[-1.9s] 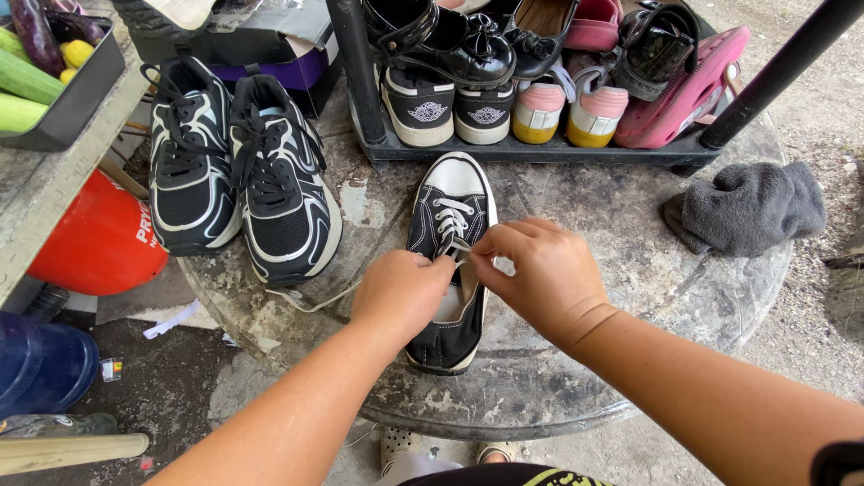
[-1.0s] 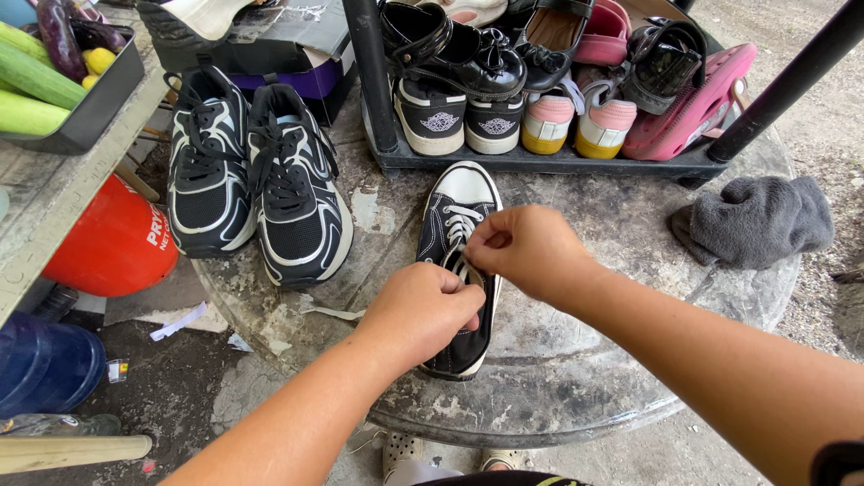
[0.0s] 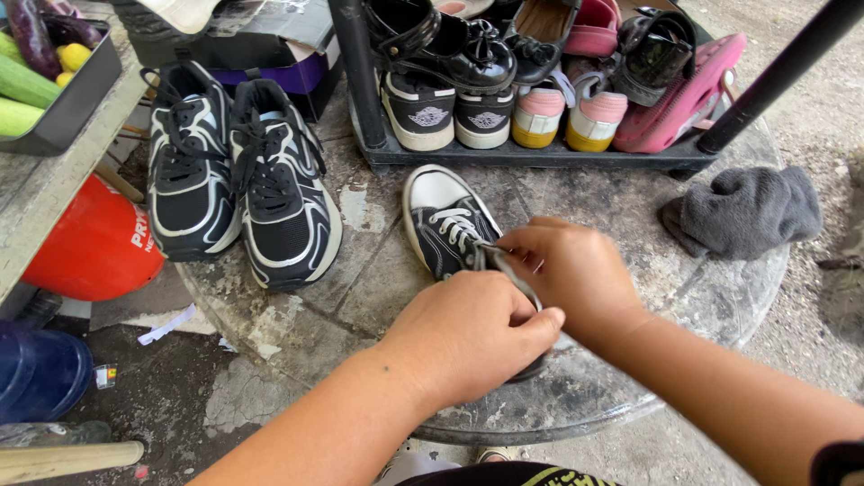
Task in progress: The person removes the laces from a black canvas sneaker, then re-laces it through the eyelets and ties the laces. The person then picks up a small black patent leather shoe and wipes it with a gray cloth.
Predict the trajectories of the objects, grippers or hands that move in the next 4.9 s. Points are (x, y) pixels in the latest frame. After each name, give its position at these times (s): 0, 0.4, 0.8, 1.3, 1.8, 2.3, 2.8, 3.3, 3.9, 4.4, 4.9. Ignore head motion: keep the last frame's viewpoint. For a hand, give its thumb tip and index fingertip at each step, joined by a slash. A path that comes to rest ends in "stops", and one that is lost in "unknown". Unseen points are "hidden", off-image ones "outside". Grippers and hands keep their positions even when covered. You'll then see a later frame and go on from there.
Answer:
black canvas sneaker with white toe cap: (466, 257) (497, 262) (499, 269) (504, 259) (503, 259) (506, 262) (500, 262) (500, 268) (484, 258) (477, 256) (485, 255)
white shoelace: (473, 246) (528, 262) (526, 268) (528, 261) (525, 256) (526, 256) (545, 267) (536, 266) (508, 252) (501, 245) (508, 253)
left hand: (548, 324)/(525, 358) (509, 230)/(500, 231) (512, 253)/(501, 249) (514, 242)/(506, 240) (521, 273)/(510, 212) (503, 275)/(498, 239) (511, 277)/(526, 286) (486, 234)/(483, 235) (492, 237)/(473, 243) (499, 229)/(482, 244) (504, 239)/(485, 231)
right hand: (509, 265)/(505, 252) (556, 240)/(558, 241) (542, 264)/(544, 263) (531, 257)/(540, 268) (546, 258)/(555, 262) (547, 270)/(551, 266) (559, 255)/(552, 278) (566, 263)/(566, 253) (517, 264)/(530, 268) (533, 250)/(535, 268) (525, 261)/(529, 270)

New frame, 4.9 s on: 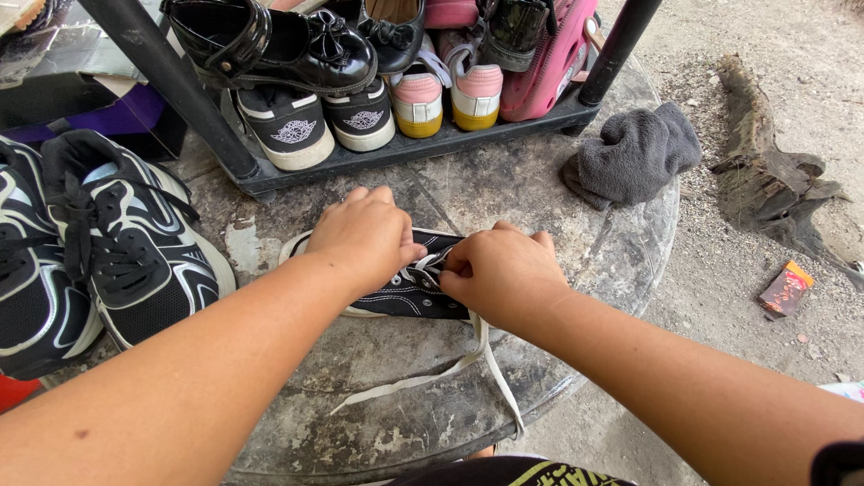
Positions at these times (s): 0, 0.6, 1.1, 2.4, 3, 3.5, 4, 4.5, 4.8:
black canvas sneaker with white toe cap: (405, 281) (413, 284) (416, 284) (427, 281) stops
white shoelace: (429, 273) (435, 267) (442, 273) (462, 336) (466, 310) (478, 293) (491, 286) (528, 278) (456, 280)
left hand: (422, 256)/(401, 251) (394, 253)/(407, 253) (401, 289)/(404, 265) (474, 303)/(467, 320) (440, 253)/(451, 279) (445, 265)/(451, 277) (475, 268)/(479, 285) (500, 236)/(505, 248) (374, 247)/(388, 247)
right hand: (447, 281)/(454, 286) (448, 255)/(459, 280) (451, 266)/(472, 302) (457, 273)/(447, 288) (481, 273)/(468, 301) (498, 281)/(491, 308) (503, 268)/(497, 303) (534, 253)/(510, 283) (481, 281)/(467, 316)

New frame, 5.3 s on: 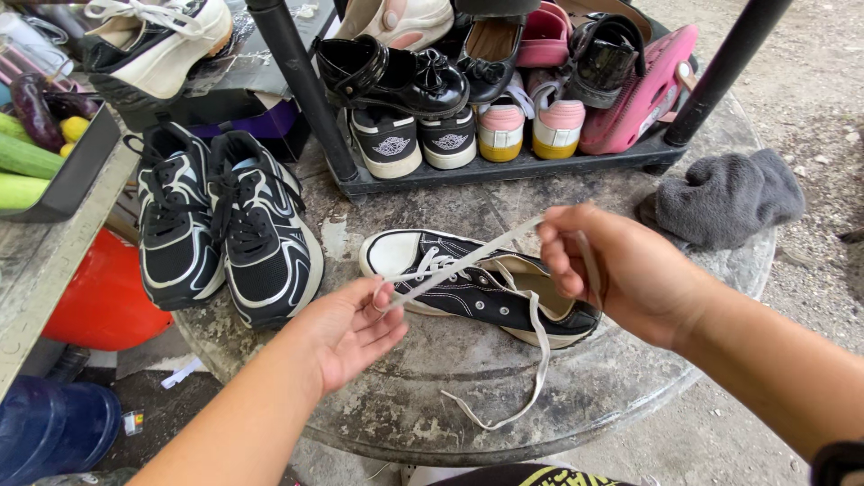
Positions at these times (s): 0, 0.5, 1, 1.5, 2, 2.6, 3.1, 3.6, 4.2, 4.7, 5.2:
black canvas sneaker with white toe cap: (479, 286) (479, 286) (479, 286) (468, 264) (472, 270) (480, 264) (473, 265) (473, 270) (467, 269) (456, 270) (446, 291)
white shoelace: (466, 263) (444, 289) (459, 296) (468, 267) (466, 269) (477, 258) (489, 257) (497, 265) (495, 262) (480, 265) (455, 254)
left hand: (382, 283)/(382, 293) (449, 283)/(452, 315) (465, 321)/(450, 318) (460, 288)/(448, 297) (469, 284)/(452, 297) (492, 267)/(456, 253) (489, 293)/(450, 225) (482, 301)/(437, 229) (517, 344)/(526, 280) (461, 323)/(461, 298) (471, 267)/(446, 248)
right hand: (548, 219)/(544, 245) (455, 304)/(456, 329) (473, 307)/(465, 310) (495, 256)/(497, 259) (490, 269)/(485, 268) (503, 255)/(504, 258) (522, 254)/(512, 242) (707, 210)/(710, 217) (516, 263)/(510, 253) (555, 263)/(571, 261) (476, 230)/(480, 214)

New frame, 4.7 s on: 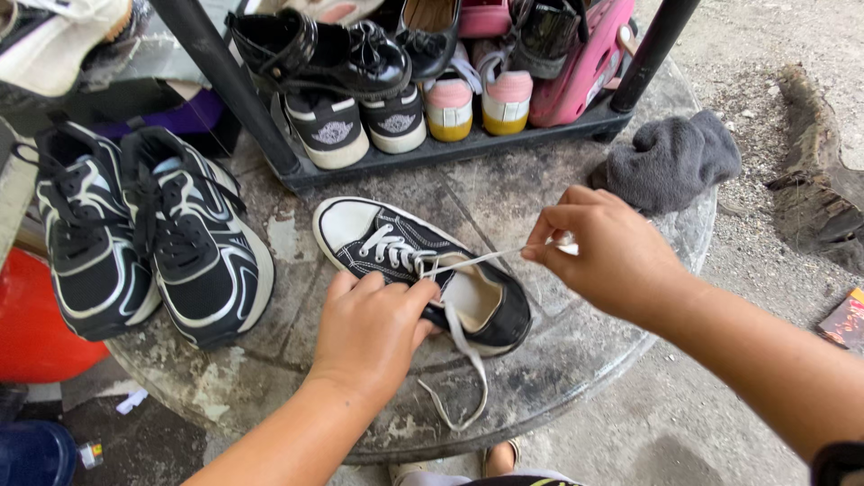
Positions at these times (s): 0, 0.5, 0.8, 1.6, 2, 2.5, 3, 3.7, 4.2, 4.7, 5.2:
black canvas sneaker with white toe cap: (421, 273) (414, 301) stops
white shoelace: (445, 265) (418, 261) (394, 277) (395, 270) (406, 252) (405, 270) (397, 249) (400, 277) (402, 279) (398, 273) (395, 270)
left hand: (431, 328)/(429, 302) (436, 275)/(408, 254) (358, 236)/(379, 275) (380, 184)/(390, 191) (387, 230)/(396, 234) (390, 278)/(407, 215) (393, 259)/(380, 211) (175, 319)/(116, 298) (373, 296)/(366, 300) (325, 315)/(328, 317) (312, 231)/(334, 233)
right hand: (523, 257)/(539, 253) (438, 234)/(441, 214) (412, 287)/(445, 301) (443, 143)/(452, 189) (409, 198)/(421, 245) (413, 222)/(428, 250) (393, 243)/(418, 273) (522, 230)/(517, 214) (432, 277)/(443, 276) (494, 247)/(512, 247) (462, 209)/(443, 213)

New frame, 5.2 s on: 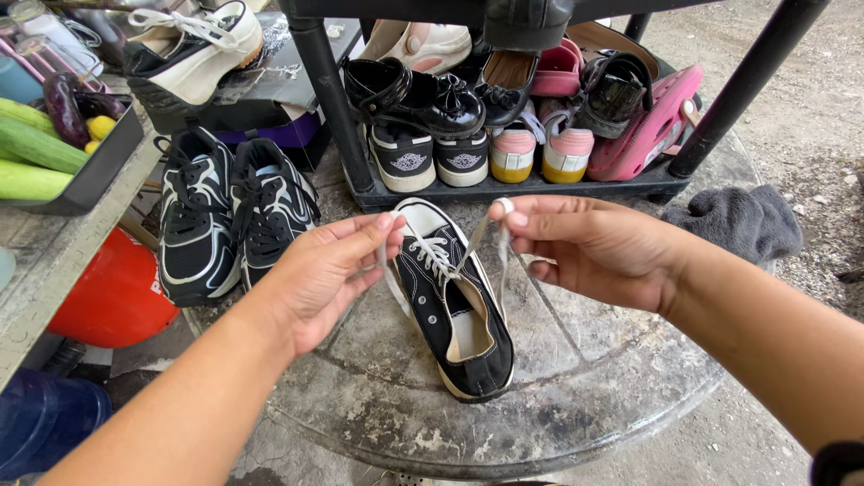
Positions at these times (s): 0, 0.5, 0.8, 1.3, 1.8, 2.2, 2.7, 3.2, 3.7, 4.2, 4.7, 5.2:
white shoelace: (448, 263) (443, 239) (451, 239) (460, 246) (450, 264) (451, 281) (455, 287) (461, 276) (456, 284) (464, 270) (452, 276) (459, 271)
left hand: (385, 222)/(400, 228) (437, 220)/(448, 213) (456, 252)/(443, 221) (455, 247)/(434, 237) (397, 271)/(392, 276) (385, 307)/(387, 315) (419, 291)/(426, 292) (403, 255)/(421, 247) (440, 262)/(422, 185) (448, 285)/(445, 207) (443, 262)/(428, 239) (444, 266)/(430, 252)
right hand: (515, 217)/(497, 219) (437, 217)/(435, 215) (451, 206)/(450, 210) (472, 239)/(459, 248) (506, 243)/(497, 236) (528, 252)/(523, 248) (502, 307)/(508, 304) (477, 229)/(482, 235) (449, 281)/(447, 273) (471, 238)/(475, 243) (460, 275)/(452, 284) (472, 255)/(464, 255)

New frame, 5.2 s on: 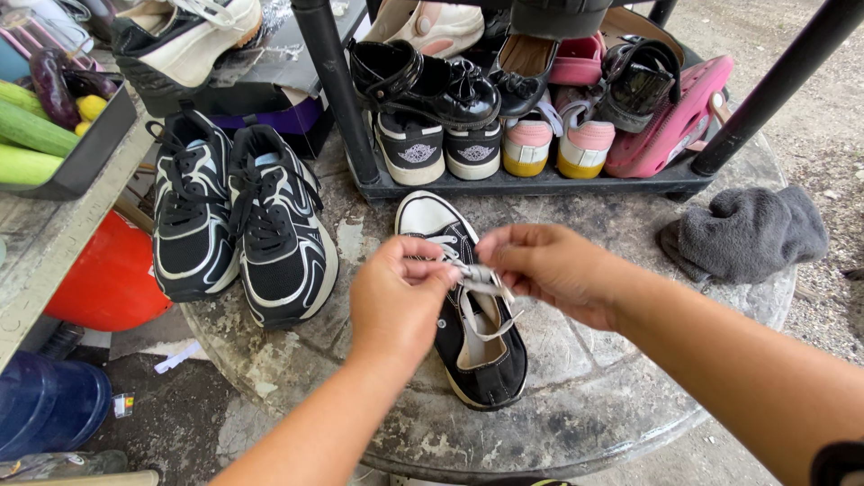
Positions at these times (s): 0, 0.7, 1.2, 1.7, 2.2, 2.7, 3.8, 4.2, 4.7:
black canvas sneaker with white toe cap: (463, 300) (463, 300) (432, 309) (309, 226) (238, 85) (250, 33) (257, 35) stops
white shoelace: (473, 277) (461, 283) (434, 289) (287, 212) (207, 47) outside (150, 0) (150, 0) hidden
small black patent leather strap shoe: (424, 85) (424, 85) (424, 85) (424, 85) (424, 85) (424, 85) (424, 85) (472, 83) (542, 264)
left hand: (458, 272)/(443, 255) (402, 285)/(384, 281) (430, 362)/(416, 327) (275, 300)/(295, 265) (143, 251)/(190, 237) (168, 261)/(208, 258) (389, 276)/(396, 272) (416, 276)/(424, 257) (497, 288)/(500, 261)
right hand: (487, 260)/(478, 259) (498, 271)/(510, 277) (453, 354)/(458, 324) (330, 324)/(346, 271) (253, 126)/(262, 136) (269, 65)/(303, 75) (417, 151)/(400, 134) (514, 137)/(502, 143) (611, 276)/(599, 252)

